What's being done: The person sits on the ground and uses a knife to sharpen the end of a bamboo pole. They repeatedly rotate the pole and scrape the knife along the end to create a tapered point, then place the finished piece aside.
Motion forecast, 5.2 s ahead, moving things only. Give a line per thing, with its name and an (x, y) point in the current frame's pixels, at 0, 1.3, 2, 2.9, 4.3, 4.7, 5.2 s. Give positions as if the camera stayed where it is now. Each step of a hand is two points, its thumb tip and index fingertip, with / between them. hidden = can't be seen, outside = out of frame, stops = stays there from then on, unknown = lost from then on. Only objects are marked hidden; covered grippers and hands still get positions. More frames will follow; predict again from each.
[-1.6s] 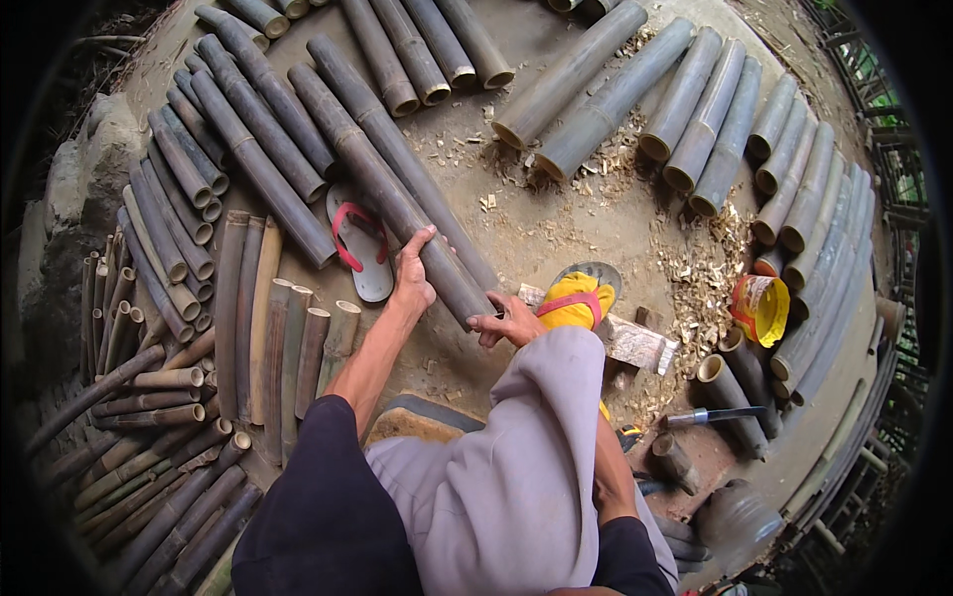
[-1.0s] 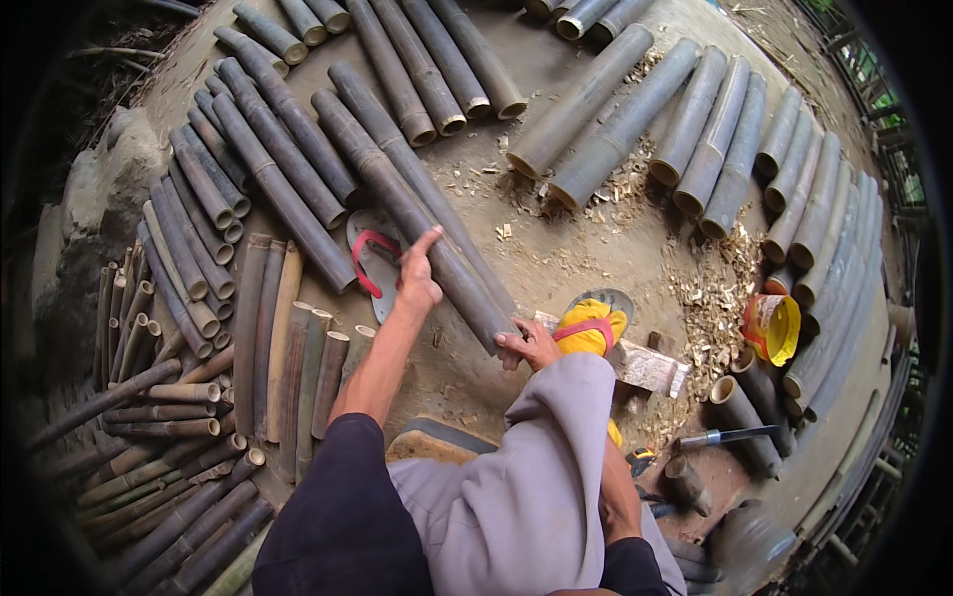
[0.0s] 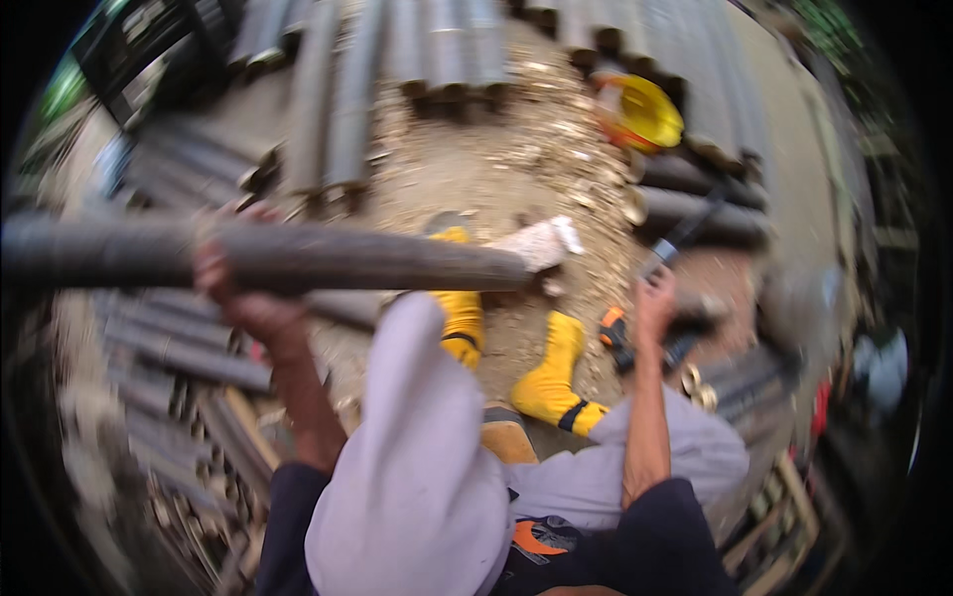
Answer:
long dark bamboo pole: (268, 256) (366, 173) (351, 187) (389, 214) (365, 205) (383, 210) (380, 189)
long knife with grey handle: (677, 238) (595, 225) (544, 236) (576, 191) (677, 221) (684, 220) (687, 231)
pale wooden plank: (521, 250) (521, 250) (521, 250) (521, 250) (521, 250) (521, 250) (528, 270)
small brown wood block: (548, 283) (548, 283) (548, 283) (548, 283) (548, 283) (548, 283) (557, 301)
left hand: (211, 261)/(217, 213) (383, 128)/(333, 90) (369, 163)/(302, 106) (346, 173)/(303, 110) (269, 201)/(283, 198) (311, 226)/(320, 230) (433, 269)/(416, 245)
right hand: (639, 280)/(658, 267) (577, 297)/(594, 284) (540, 299)/(558, 285) (560, 252)/(576, 234) (666, 276)/(690, 258) (653, 281)/(679, 265) (542, 304)/(559, 286)

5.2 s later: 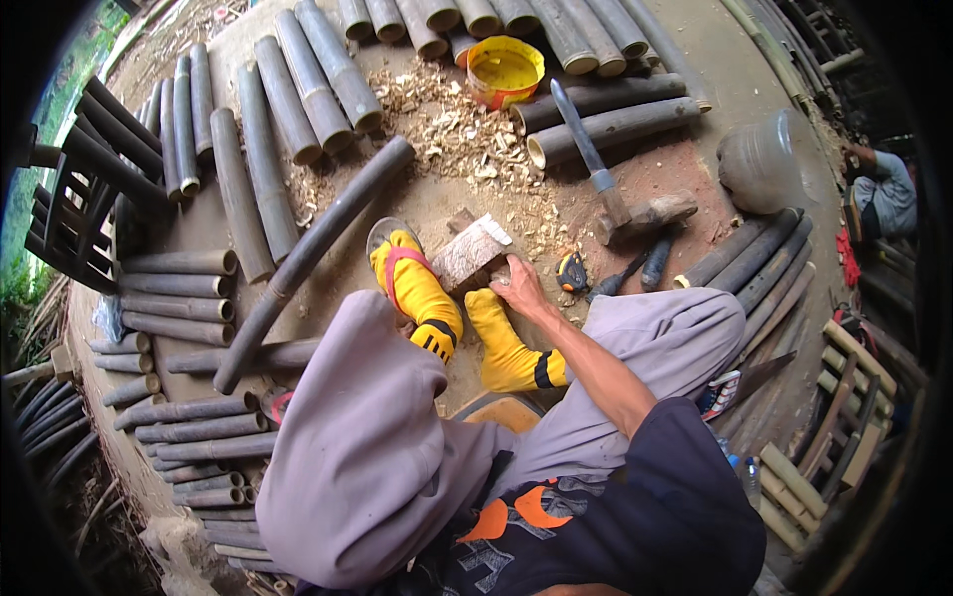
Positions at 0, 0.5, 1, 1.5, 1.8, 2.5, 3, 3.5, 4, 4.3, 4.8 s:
long dark bamboo pole: (305, 253) (305, 253) (305, 253) (305, 253) (305, 253) (315, 249) (288, 244) (299, 259) (312, 253) (317, 253) (319, 248)
long knife with grey handle: (585, 146) (585, 146) (585, 146) (585, 146) (585, 146) (586, 146) (568, 148) (481, 216) (461, 212) (476, 180) (486, 183)
pale wooden plank: (459, 259) (464, 262) (467, 246) (455, 249) (454, 246) (463, 223) stops
small brown wood block: (499, 274) (507, 202) (492, 205) (491, 249) stops
left hand: (381, 296)/(361, 281) (378, 288)/(355, 270) (382, 284)/(356, 262) (384, 289)/(357, 264) (398, 302)/(370, 278) (270, 278)/(286, 281) (226, 289)/(227, 268) (204, 304)/(199, 269) (200, 297)/(195, 265) (197, 292)/(193, 258) (201, 293)/(187, 254)
right hand: (495, 282)/(506, 259) (510, 232)/(528, 222) (502, 226)/(489, 201) (484, 262)/(498, 236) (493, 264)/(505, 237) (605, 212)/(623, 188) (573, 225)/(588, 205) (511, 283)/(523, 261) (495, 274)/(510, 253) (490, 264)/(508, 241) (493, 269)/(510, 251)

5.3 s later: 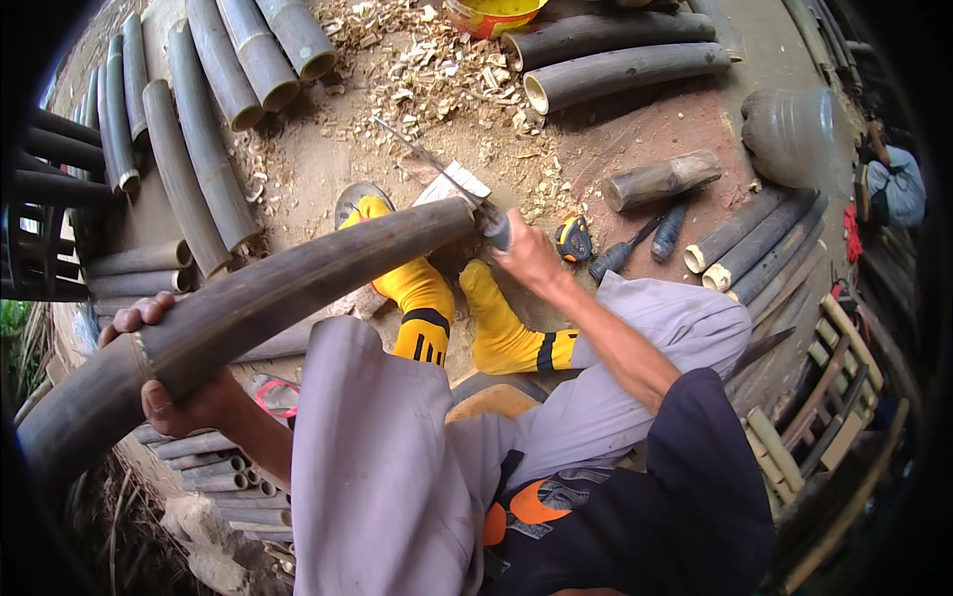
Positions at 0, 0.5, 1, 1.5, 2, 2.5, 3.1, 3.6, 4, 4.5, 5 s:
long dark bamboo pole: (246, 302) (237, 291) (228, 319) (238, 320) (236, 325) (232, 313) (243, 323) (240, 324) (242, 313) (241, 318) (236, 320)
long knife with grey handle: (444, 179) (454, 181) (442, 176) (444, 173) (436, 163) (446, 168) (488, 118) (464, 183) (478, 122) (480, 124) (437, 180)
left hand: (149, 396)/(111, 323) (124, 371)/(112, 308) (132, 377)/(119, 330) (148, 419)/(108, 352) (159, 440)/(100, 359) (123, 398)/(105, 343) (140, 425)/(104, 359) (142, 423)/(102, 341) (114, 410)/(99, 361) (129, 431)/(95, 368) (121, 427)/(92, 355)

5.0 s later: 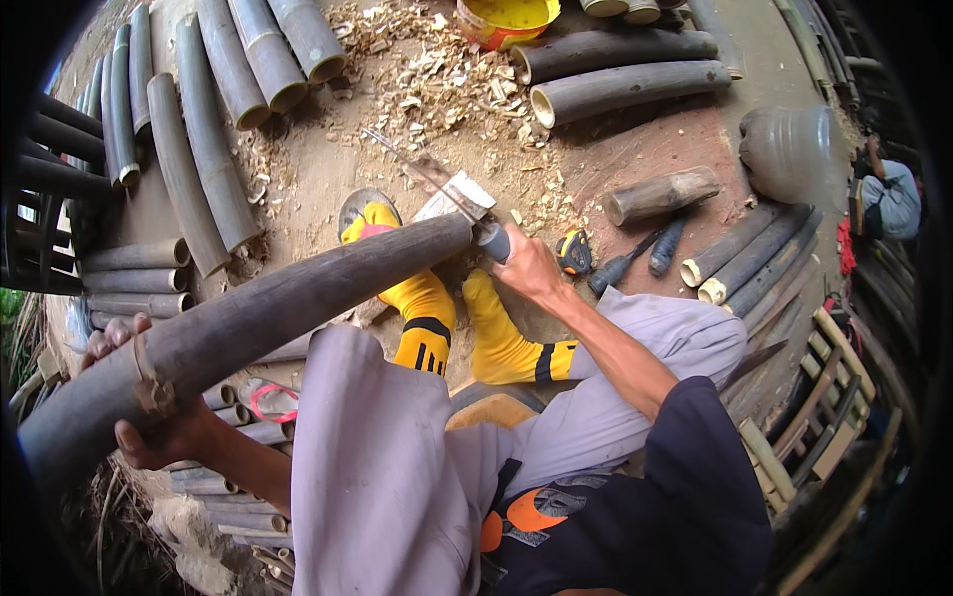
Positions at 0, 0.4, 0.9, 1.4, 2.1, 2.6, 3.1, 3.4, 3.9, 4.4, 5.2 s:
long dark bamboo pole: (246, 325) (245, 316) (247, 319) (243, 334) (248, 333) (249, 328) (254, 336) (151, 347) (129, 362) (194, 543) (244, 573)
long knife with grey handle: (439, 189) (470, 148) (435, 178) (444, 186) (488, 141) (477, 144) (450, 187) (482, 186) (503, 178) (207, 189) (194, 210)
left hand: (119, 430)/(89, 354) (108, 408)/(93, 359) (122, 432)/(89, 367) (130, 452)/(84, 371) (112, 436)/(87, 388) (115, 436)/(88, 385) (140, 467)/(86, 392) (110, 395)/(106, 338) (119, 393)/(102, 353) outside/(154, 579) (317, 587)/(199, 588)
right hand: (494, 257)/(504, 237) (487, 254)/(497, 231) (494, 257)/(500, 237) (497, 261)/(500, 239) (493, 256)/(500, 227) (488, 257)/(494, 226) (498, 258)/(503, 241) (507, 262)/(513, 252) (512, 271)/(523, 255) (389, 378)/(393, 302) (358, 375)/(383, 302)

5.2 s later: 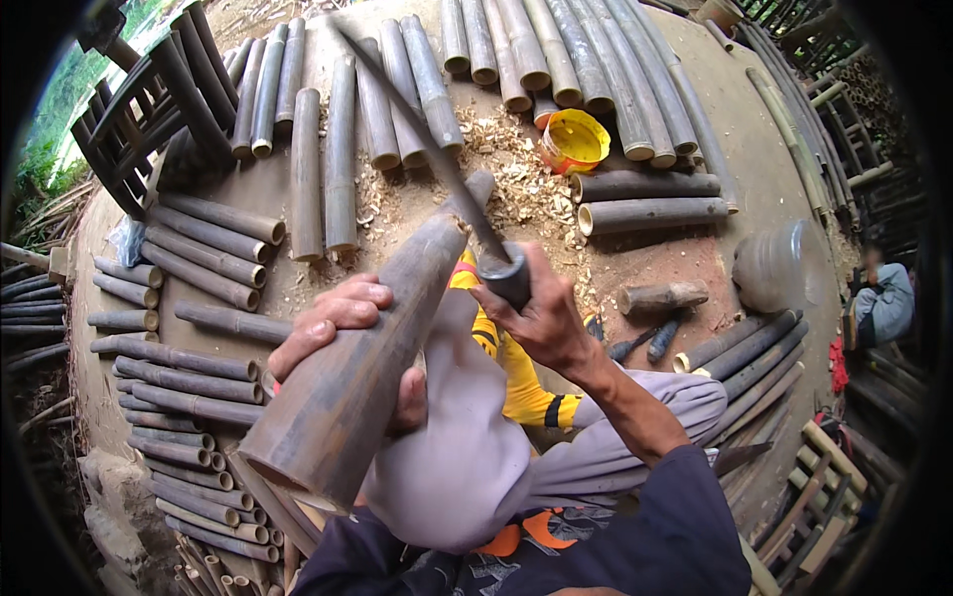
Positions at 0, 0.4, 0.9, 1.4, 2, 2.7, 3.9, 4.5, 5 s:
long dark bamboo pole: (390, 316) (391, 311) (400, 295) (413, 282) (418, 275) (382, 273) (331, 150) (423, 239) (437, 238)
long knife with grey handle: (439, 161) (448, 159) (528, 141) (450, 182) (474, 151) (554, 266) (550, 248) (534, 166) (556, 162)
left hand: (422, 374)/(309, 325) (427, 364)/(319, 320) (434, 351)/(331, 303) (443, 344)/(345, 291) (450, 338)/(358, 293) (322, 358)/(331, 358) (339, 172)/(325, 116) (371, 345)/(315, 272) (392, 352)/(333, 290)
right hand: (479, 290)/(509, 255) (484, 285)/(508, 255) (496, 281)/(525, 250) (492, 268)/(518, 250) (494, 280)/(515, 253) (538, 342)/(547, 342) (537, 331)/(555, 317) (529, 274)/(555, 242) (523, 258)/(548, 237)

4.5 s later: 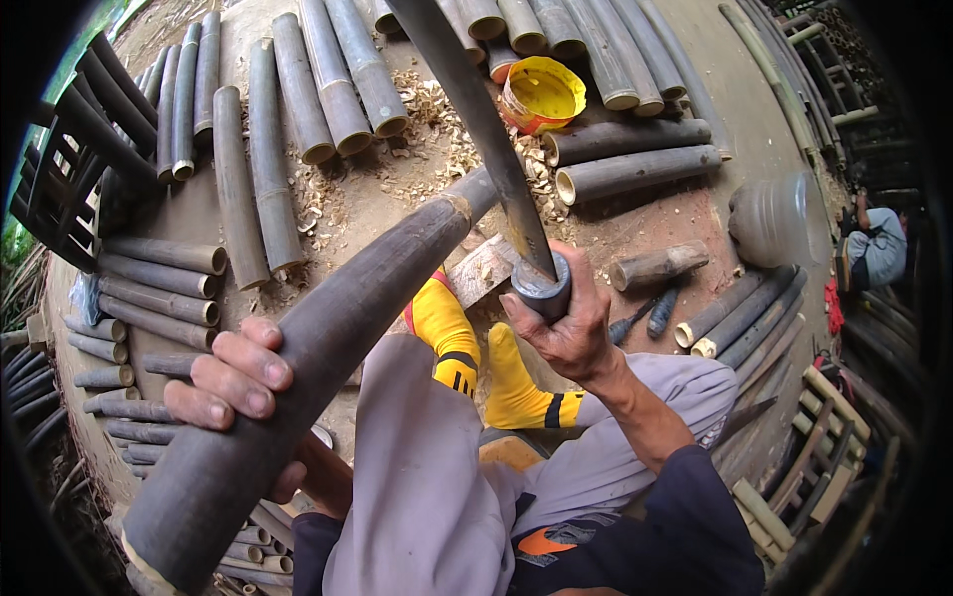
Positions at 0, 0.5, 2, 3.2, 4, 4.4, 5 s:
long dark bamboo pole: (345, 317) (365, 313) (305, 282) (277, 289) (319, 306) (364, 292) (364, 318)
long knife with grey handle: (494, 149) (524, 140) (533, 230) (488, 250) (494, 237) (500, 264) (521, 267)
left hand: (316, 482)/(216, 421) (343, 491)/(244, 443) (160, 343)/(153, 252) (231, 303)/(219, 245) (246, 310)/(264, 294) (280, 317)/(295, 311) (323, 348)/(347, 349)
right hand: (505, 298)/(534, 251) (495, 280)/(524, 244) (542, 319)/(562, 297) (509, 319)/(521, 298) (512, 313)/(525, 296) (519, 328)/(537, 314) (586, 320)/(600, 287)

